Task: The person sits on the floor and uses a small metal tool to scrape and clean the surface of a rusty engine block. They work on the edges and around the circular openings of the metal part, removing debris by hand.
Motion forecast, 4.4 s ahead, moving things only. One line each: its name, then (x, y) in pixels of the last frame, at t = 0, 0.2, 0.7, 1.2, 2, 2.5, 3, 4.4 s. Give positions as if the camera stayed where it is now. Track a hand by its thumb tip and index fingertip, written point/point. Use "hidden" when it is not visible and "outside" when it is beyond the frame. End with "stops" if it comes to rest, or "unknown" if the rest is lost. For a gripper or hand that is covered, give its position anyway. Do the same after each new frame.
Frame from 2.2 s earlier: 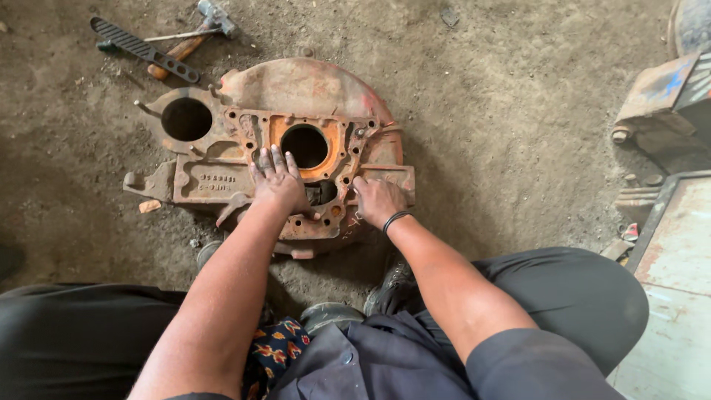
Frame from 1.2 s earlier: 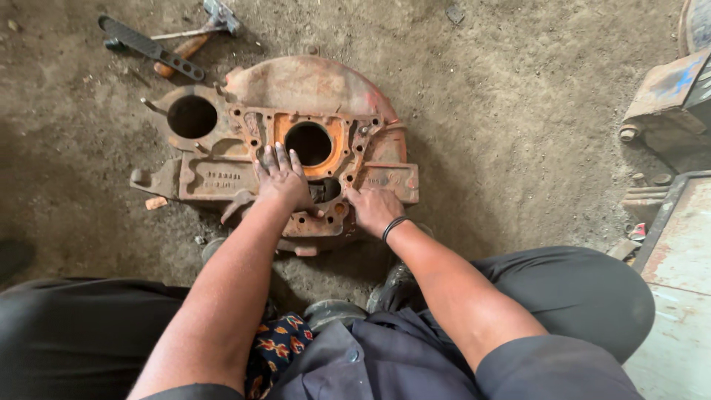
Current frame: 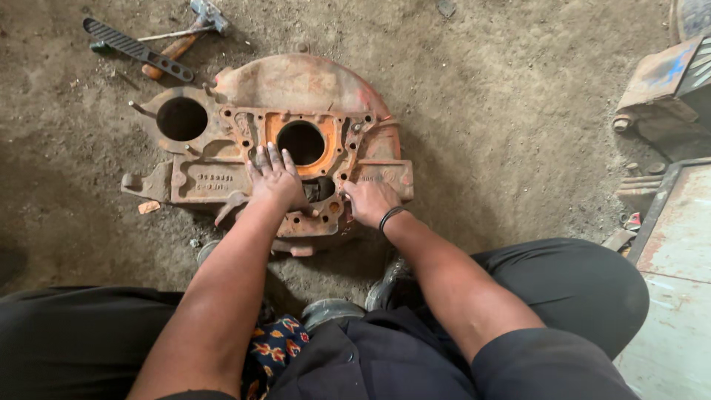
right hand: (352, 199)/(350, 193) (352, 201)/(349, 195) (353, 199)/(351, 194) (354, 199)/(346, 193) (355, 190)/(354, 187) (352, 192)/(348, 189) (350, 181)/(353, 179) (345, 185)/(344, 181)

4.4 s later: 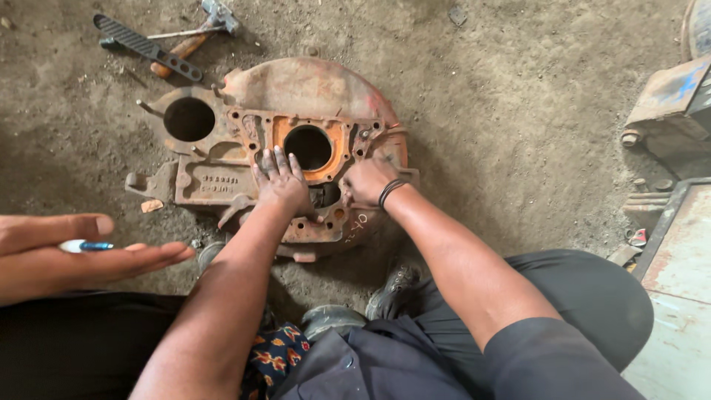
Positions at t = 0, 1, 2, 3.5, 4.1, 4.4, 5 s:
thin flat metal scraper blade: hidden hidden hidden hidden hidden (383, 164) (367, 144)
left hand: (321, 222)/(286, 151) (321, 224)/(287, 150) (319, 225)/(287, 153) (321, 224)/(288, 154) (321, 226)/(287, 154) (328, 200)/(298, 159) (347, 168)/(347, 166)
right hand: (351, 192)/(350, 187) (352, 199)/(348, 192) (351, 191)/(353, 191) (351, 204)/(346, 203) (352, 196)/(350, 194) (349, 182)/(347, 179) (350, 159)/(361, 159)

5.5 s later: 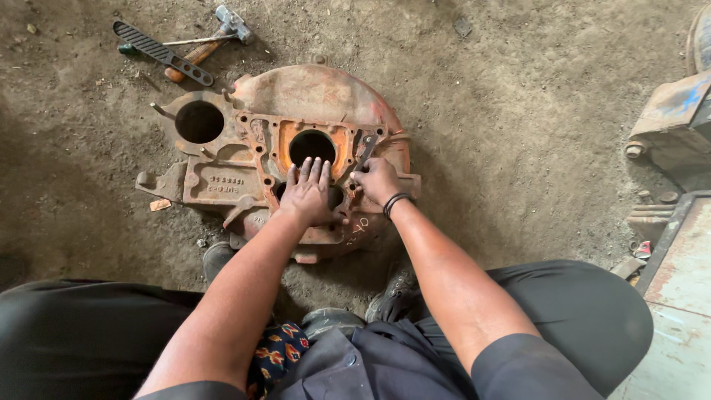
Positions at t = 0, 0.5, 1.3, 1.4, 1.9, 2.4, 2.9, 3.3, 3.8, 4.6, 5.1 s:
thin flat metal scraper blade: (366, 153) (362, 160) (355, 166) (355, 168) (350, 174) (355, 169) (353, 173) (351, 164) (342, 172) (339, 174) (355, 174)
right hand: (353, 174)/(356, 175) (347, 179)/(352, 179) (348, 184)/(354, 183) (349, 185)/(352, 184) (344, 191)/(349, 185) (350, 183)/(357, 179) (352, 193)/(360, 186) (350, 183)/(354, 177) (347, 192)/(348, 185) (347, 194)/(347, 187) (352, 193)/(351, 191)

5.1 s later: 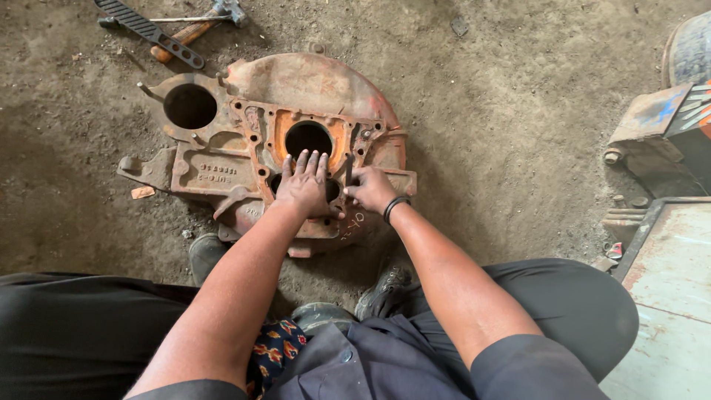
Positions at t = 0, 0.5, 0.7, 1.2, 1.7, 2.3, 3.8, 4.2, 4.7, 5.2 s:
thin flat metal scraper blade: (349, 171) (353, 169) (358, 161) (353, 165) (349, 169) (355, 165) (373, 148) (376, 150) (370, 147) (367, 147)
right hand: (345, 190)/(345, 188) (346, 190)/(346, 187) (347, 184)/(351, 184) (346, 185)/(349, 180) (347, 186)/(352, 180) (348, 183)/(353, 179) (354, 167)/(356, 171) (359, 170)/(356, 174) (358, 164)/(359, 168) (357, 164)/(361, 166)

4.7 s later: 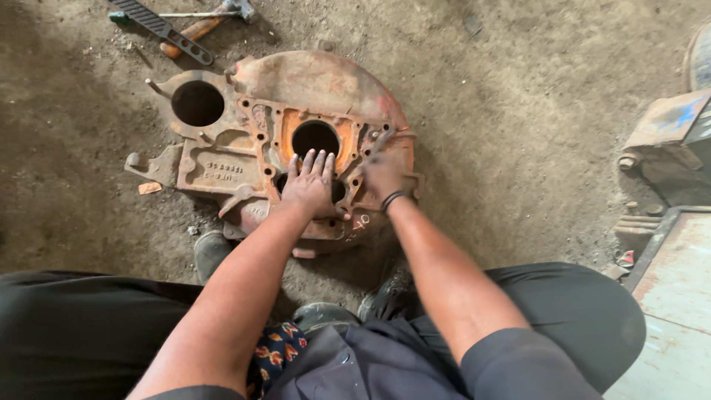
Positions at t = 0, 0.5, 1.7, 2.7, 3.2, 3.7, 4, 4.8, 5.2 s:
left hand: (350, 220)/(328, 151) (351, 221)/(330, 151) (350, 221)/(329, 150) (348, 220)/(329, 154) (359, 181)/(356, 167) (343, 173)/(347, 168) (340, 164)/(326, 148) (351, 220)/(323, 153) (350, 221)/(324, 153)

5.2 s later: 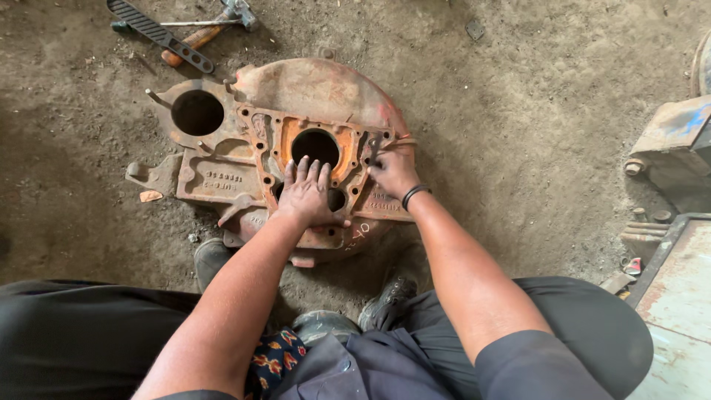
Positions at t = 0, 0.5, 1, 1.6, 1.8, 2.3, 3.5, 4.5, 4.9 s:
thin flat metal scraper blade: (373, 151) (380, 150) (367, 161) (375, 157) (374, 155) (371, 159) (375, 153) (387, 153) (387, 157)
left hand: (349, 229)/(323, 161) (350, 229)/(324, 161) (351, 227)/(325, 160) (350, 227)/(324, 160) (350, 227)/(322, 160) (351, 226)/(324, 159) (350, 227)/(324, 159) (351, 200)/(326, 159) (347, 183)/(343, 183)
right hand: (371, 170)/(371, 170) (371, 163)/(374, 159) (357, 182)/(361, 181) (361, 181)/(363, 184) (362, 176)/(362, 176) (359, 181)/(363, 185) (354, 163)/(355, 174) (368, 167)/(370, 175) (367, 170)/(367, 172)

